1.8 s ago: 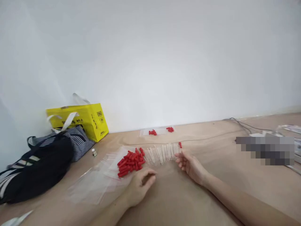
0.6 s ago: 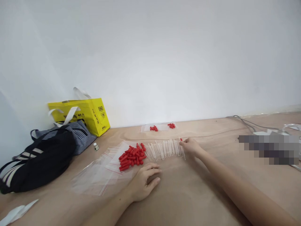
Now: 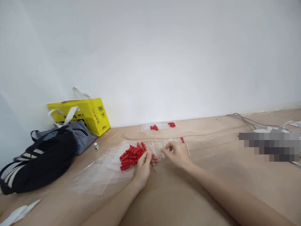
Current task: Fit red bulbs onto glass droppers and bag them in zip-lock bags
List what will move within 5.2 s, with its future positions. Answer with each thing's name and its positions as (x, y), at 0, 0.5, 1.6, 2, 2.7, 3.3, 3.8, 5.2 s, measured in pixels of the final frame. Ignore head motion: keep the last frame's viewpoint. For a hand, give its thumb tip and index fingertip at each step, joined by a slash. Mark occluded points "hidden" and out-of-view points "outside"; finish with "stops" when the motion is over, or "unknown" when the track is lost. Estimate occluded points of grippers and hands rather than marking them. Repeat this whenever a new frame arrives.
red rubber bulb: (182, 140) hidden (171, 161) (171, 162) (172, 166) (172, 169) (173, 166) (173, 166)
glass dropper tube: (160, 154) (154, 153) (164, 161) (164, 162) (165, 165) stops
left hand: (154, 152)/(156, 157) (155, 153)/(157, 153) (163, 163)/(166, 161) (162, 164)/(167, 162) (160, 166)/(167, 165) (160, 168)/(167, 166) (161, 166)/(167, 165) (163, 168)/(168, 168)
right hand: (165, 149)/(168, 151) (181, 139)/(185, 141) (171, 164)/(169, 160) (169, 165)/(169, 166) (171, 166)/(169, 167) (171, 169)/(167, 169) (170, 170)/(168, 166) (169, 168)/(169, 169)

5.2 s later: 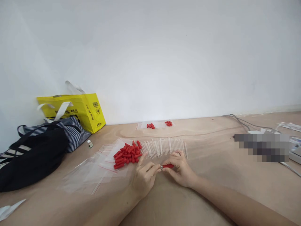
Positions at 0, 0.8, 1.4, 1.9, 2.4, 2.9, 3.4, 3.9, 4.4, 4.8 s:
red rubber bulb: (168, 166) (169, 163) (168, 159) (182, 131) (186, 139) (182, 139) stops
glass dropper tube: (160, 166) (161, 166) (161, 164) (172, 141) (188, 149) stops
red rubber bulb: hidden hidden hidden hidden hidden hidden hidden hidden (148, 159) (151, 166)
glass dropper tube: hidden hidden hidden hidden hidden hidden hidden hidden (173, 149) (162, 165)
left hand: (158, 167)/(163, 168) (158, 166)/(162, 165) (158, 165)/(162, 163) (157, 165)/(153, 156) (155, 167)/(156, 161) (155, 167)/(157, 161) (150, 161)/(150, 161) (134, 149)/(134, 149) (149, 160)/(151, 158) (154, 167)/(153, 162)
right hand: (164, 168)/(164, 169) (162, 172)/(162, 164) (163, 165)/(162, 159) (175, 137)/(173, 138) (186, 143)/(185, 145) (186, 140)/(186, 141) (183, 147)/(187, 154) (183, 146)/(185, 151) (173, 154)/(169, 152) (172, 166)/(161, 164)

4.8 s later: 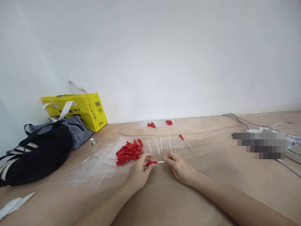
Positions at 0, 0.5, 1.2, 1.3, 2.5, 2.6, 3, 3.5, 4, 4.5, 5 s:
red rubber bulb: (152, 163) (151, 162) (151, 165) (152, 165) (156, 163) (156, 163) (177, 134) (181, 137) stops
glass dropper tube: (162, 162) (160, 162) (160, 165) (161, 164) (162, 163) (163, 163) (182, 140) (185, 142) hidden hidden hidden
left hand: (154, 164)/(154, 159) (154, 162)/(157, 161) (154, 165)/(157, 167) (155, 166)/(157, 167) (154, 164)/(159, 163) (154, 164)/(158, 164) (151, 162)/(151, 149) (145, 158)/(143, 148) (140, 147)/(136, 144) (138, 148)/(136, 150) (148, 167)/(149, 167)
right hand: (171, 163)/(161, 161) (167, 164)/(160, 162) (169, 165)/(164, 169) (170, 166)/(163, 169) (171, 162)/(166, 164) (171, 162)/(166, 165) (182, 144)/(181, 147) (188, 142)/(188, 144) (181, 143)/(181, 144) (177, 143)/(178, 146) (176, 143)/(178, 145)

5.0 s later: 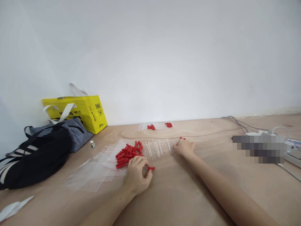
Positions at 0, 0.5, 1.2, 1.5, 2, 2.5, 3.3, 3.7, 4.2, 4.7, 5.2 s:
red rubber bulb: (151, 168) (151, 168) (153, 163) (153, 164) (155, 167) (156, 169) (157, 169) (156, 167) (157, 170) (181, 139) (180, 141)
glass dropper tube: hidden (172, 142) (162, 164) (160, 164) (162, 165) (162, 166) (162, 167) (162, 167) (162, 168) (186, 145) (184, 147)
left hand: (148, 170)/(149, 170) (152, 169)/(152, 170) (154, 164)/(156, 164) (153, 165)/(156, 166) (155, 167)/(158, 169) (156, 169)/(159, 172) (161, 171)/(162, 170) (160, 168)/(159, 168) (160, 169)/(161, 171) (150, 163)/(151, 154) (150, 162)/(151, 157)
right hand: (176, 146)/(178, 148) (175, 145)/(174, 147) (169, 166)/(165, 167) (168, 167)/(163, 167) (173, 166)/(166, 167) (173, 167)/(167, 168) (169, 170)/(165, 172) (169, 168)/(166, 169) (168, 170)/(166, 172) (188, 145)/(187, 146) (186, 144)/(187, 146)

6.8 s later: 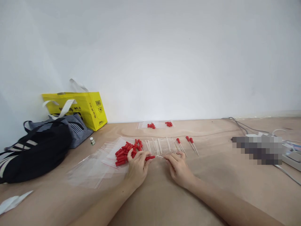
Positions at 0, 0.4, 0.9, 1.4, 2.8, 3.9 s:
red rubber bulb: (150, 158) (152, 159) (154, 165) (155, 166) (153, 163) (185, 138)
glass dropper tube: (161, 157) (160, 160) (161, 165) (161, 166) (159, 163) hidden
left hand: (150, 158)/(152, 157) (152, 160)/(155, 160) (154, 164)/(156, 167) (156, 167)/(158, 170) (154, 164)/(156, 161) (133, 151)/(135, 154)
right hand: (169, 161)/(162, 160) (167, 163)/(161, 163) (172, 166)/(164, 168) (171, 168)/(164, 170) (166, 166)/(159, 163) (180, 145)/(181, 147)

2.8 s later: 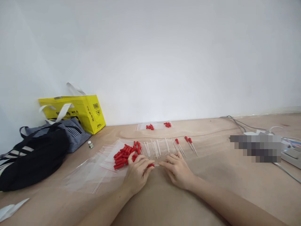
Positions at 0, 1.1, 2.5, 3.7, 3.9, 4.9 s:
red rubber bulb: (151, 165) (184, 138) stops
glass dropper tube: (158, 165) hidden (188, 147) stops
red rubber bulb: hidden hidden (153, 165) (155, 171) stops
glass dropper tube: hidden hidden (163, 161) (160, 171) stops
left hand: (153, 166)/(155, 163) (132, 154)/(134, 156) (155, 168)/(157, 168) (155, 172)/(157, 176) stops
right hand: (166, 168)/(158, 165) (179, 146)/(180, 148) (168, 164)/(165, 164) (169, 170)/(164, 173) (167, 171)/(162, 174) (166, 170)/(163, 173)

